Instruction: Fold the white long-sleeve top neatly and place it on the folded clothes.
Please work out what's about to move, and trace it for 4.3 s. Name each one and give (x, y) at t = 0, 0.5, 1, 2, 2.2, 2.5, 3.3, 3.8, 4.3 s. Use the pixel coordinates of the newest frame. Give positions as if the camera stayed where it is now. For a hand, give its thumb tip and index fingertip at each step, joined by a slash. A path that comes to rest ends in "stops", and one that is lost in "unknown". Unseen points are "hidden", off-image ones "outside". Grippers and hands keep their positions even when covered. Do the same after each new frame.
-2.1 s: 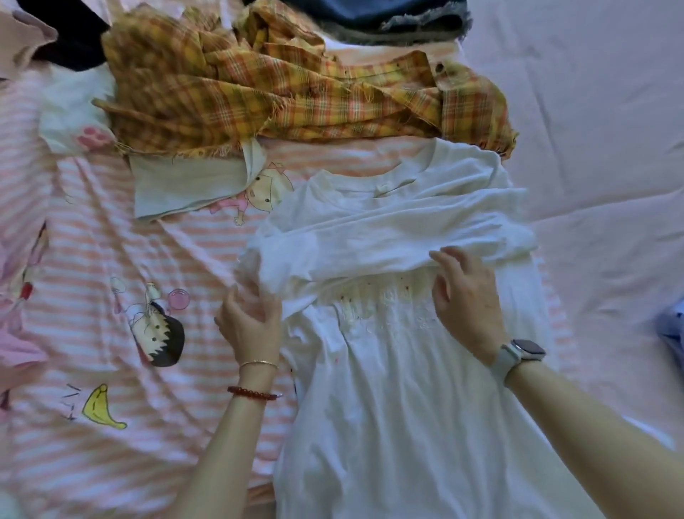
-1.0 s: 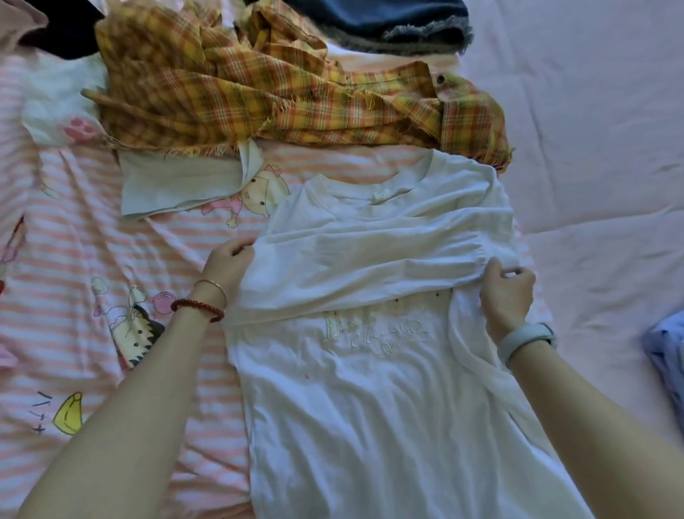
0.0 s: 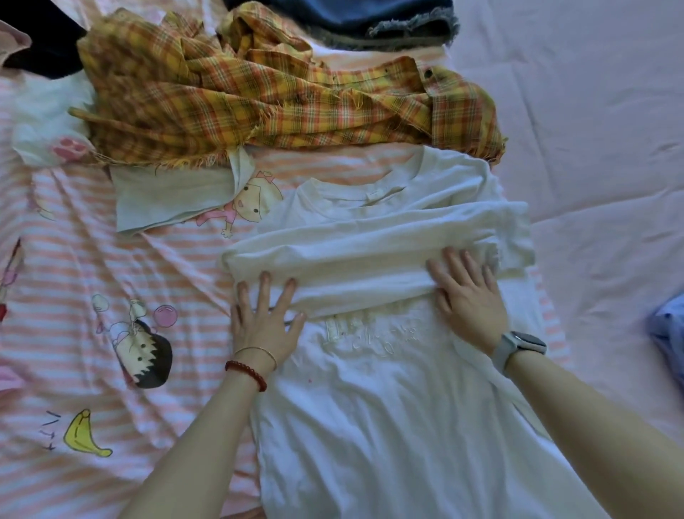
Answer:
white long-sleeve top: (385, 342) (386, 360) (410, 357) (458, 259) (479, 248) (515, 231) (523, 318) (434, 338) (433, 339)
left hand: (300, 309)/(291, 275) (281, 352)/(255, 322) (486, 355)/(468, 317) (566, 224)/(542, 209) (612, 220)/(586, 227) (617, 192)/(617, 199) (636, 197)/(611, 209) (532, 243)/(547, 260) (313, 227)/(327, 246)
right hand: (438, 286)/(431, 258) (463, 348)/(466, 320) (611, 337)/(623, 346) outside outside outside (645, 254)/(668, 246) (588, 295)/(581, 267) (506, 309)/(500, 266)

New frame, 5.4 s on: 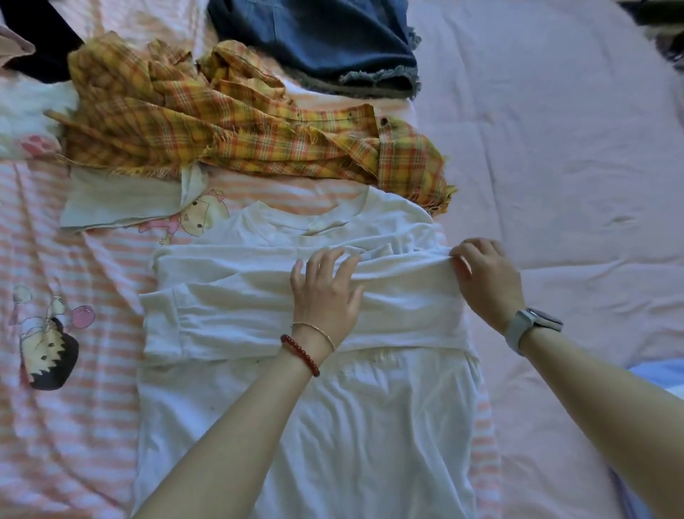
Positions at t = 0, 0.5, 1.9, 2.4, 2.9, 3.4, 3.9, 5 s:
white long-sleeve top: (315, 375) (328, 356) (312, 344) (309, 342) (315, 347) (317, 340) (313, 331) (319, 502)
left hand: (355, 292)/(353, 262) (340, 244)/(311, 255) (165, 228)/(168, 247) (209, 241)/(204, 242) (233, 232)/(231, 230) (247, 234)/(237, 217) (241, 197)/(235, 203) outside
right hand: (459, 261)/(457, 259) (448, 220)/(437, 222) (371, 243)/(365, 221) (301, 255)/(295, 244) (328, 245)/(339, 254) (356, 223)/(362, 218) (390, 195)/(406, 203) outside

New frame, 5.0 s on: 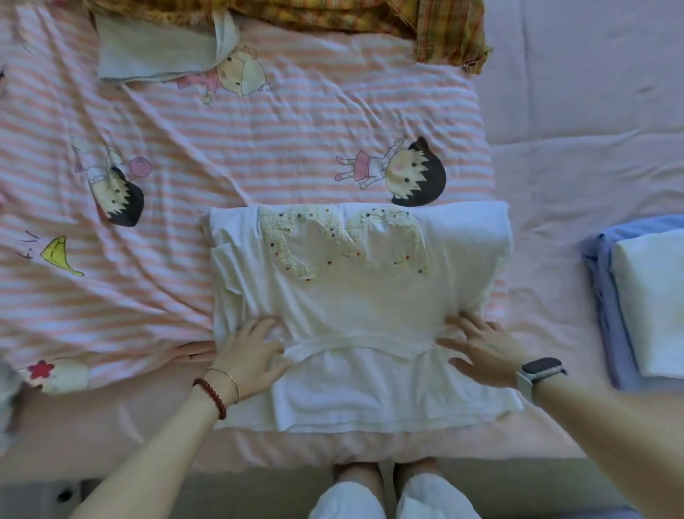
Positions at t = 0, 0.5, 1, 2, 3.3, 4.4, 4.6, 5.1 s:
white long-sleeve top: (361, 316) (363, 314) (358, 311) (359, 312) (333, 94) (331, 167) (326, 168) (323, 168)
left hand: (289, 358)/(281, 350) (224, 231)/(228, 250) (202, 240)/(211, 247) (274, 247)/(270, 223) outside (259, 199)/(245, 172) (274, 187)/(258, 165) (397, 114)/(400, 93)
right hand: (445, 353)/(431, 332) (410, 240)/(404, 213) (417, 217)/(419, 190) (425, 233)/(422, 207) outside (447, 184)/(455, 160) (468, 186)/(473, 167) (465, 117)/(464, 129)

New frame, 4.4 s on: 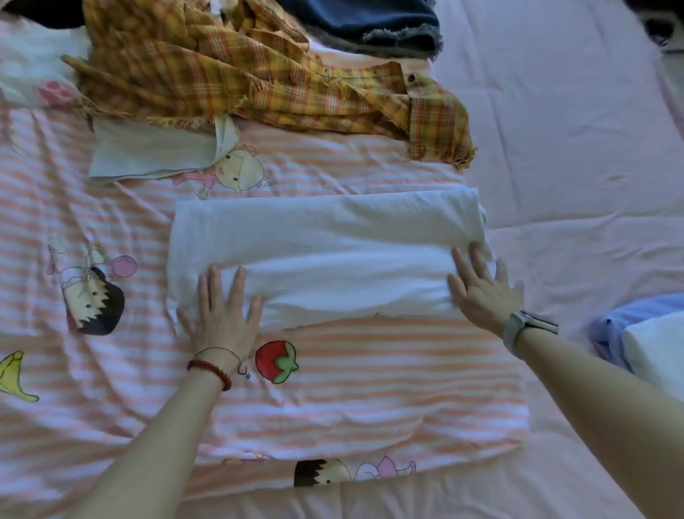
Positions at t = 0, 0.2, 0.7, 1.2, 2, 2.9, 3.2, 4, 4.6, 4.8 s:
white long-sleeve top: (331, 260) (327, 262) (323, 263) (392, 271) (344, 254) (249, 250) (256, 255) (252, 260) stops
left hand: (255, 296)/(239, 267) (272, 284)/(254, 260) (396, 210)/(397, 189) (465, 187)/(460, 191) (425, 242)/(412, 217) (162, 258)/(191, 271) (218, 265)/(189, 268) (176, 292)/(180, 299) (152, 232)/(147, 245) (184, 233)/(166, 218)
right hand: (451, 275)/(455, 249) (473, 278)/(474, 257) (461, 211)/(461, 221) (479, 232)/(476, 234) (473, 255)/(472, 257) (241, 261)/(231, 241) (280, 319)/(278, 274) (284, 262)/(280, 253) (244, 292)/(240, 262) (250, 288)/(242, 261)

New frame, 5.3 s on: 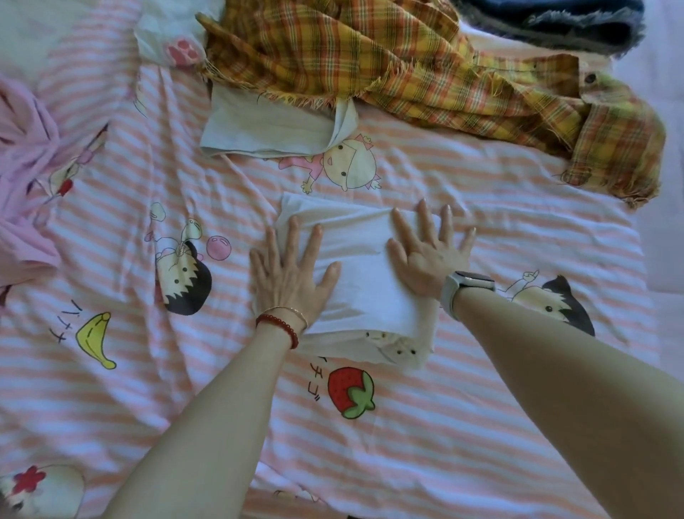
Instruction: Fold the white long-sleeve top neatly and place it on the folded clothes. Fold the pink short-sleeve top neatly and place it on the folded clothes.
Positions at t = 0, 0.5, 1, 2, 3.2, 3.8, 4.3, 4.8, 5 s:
white long-sleeve top: (353, 276) (354, 272) (358, 280) outside outside outside stops
left hand: (332, 264)/(312, 222) (338, 269)/(323, 227) (295, 249)/(285, 230) outside outside unknown
right hand: (392, 238)/(394, 208) (362, 312)/(367, 274) (402, 291)/(437, 263) outside outside unknown

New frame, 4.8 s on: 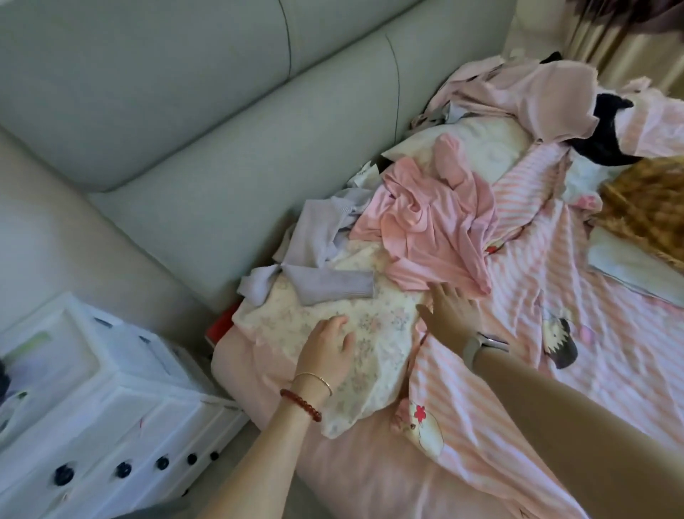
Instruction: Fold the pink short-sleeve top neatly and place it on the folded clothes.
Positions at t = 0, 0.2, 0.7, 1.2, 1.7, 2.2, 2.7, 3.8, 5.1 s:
pink short-sleeve top: (433, 219) (433, 219) (429, 219) (431, 223) (528, 327) outside outside outside hidden
left hand: (349, 330)/(348, 314) (348, 336)/(348, 322) (366, 307)/(364, 286) (373, 330)/(374, 301) outside/(683, 428) outside outside unknown
right hand: (417, 303)/(428, 280) (420, 294)/(421, 274) (406, 287)/(412, 263) (455, 287)/(453, 291) outside unknown

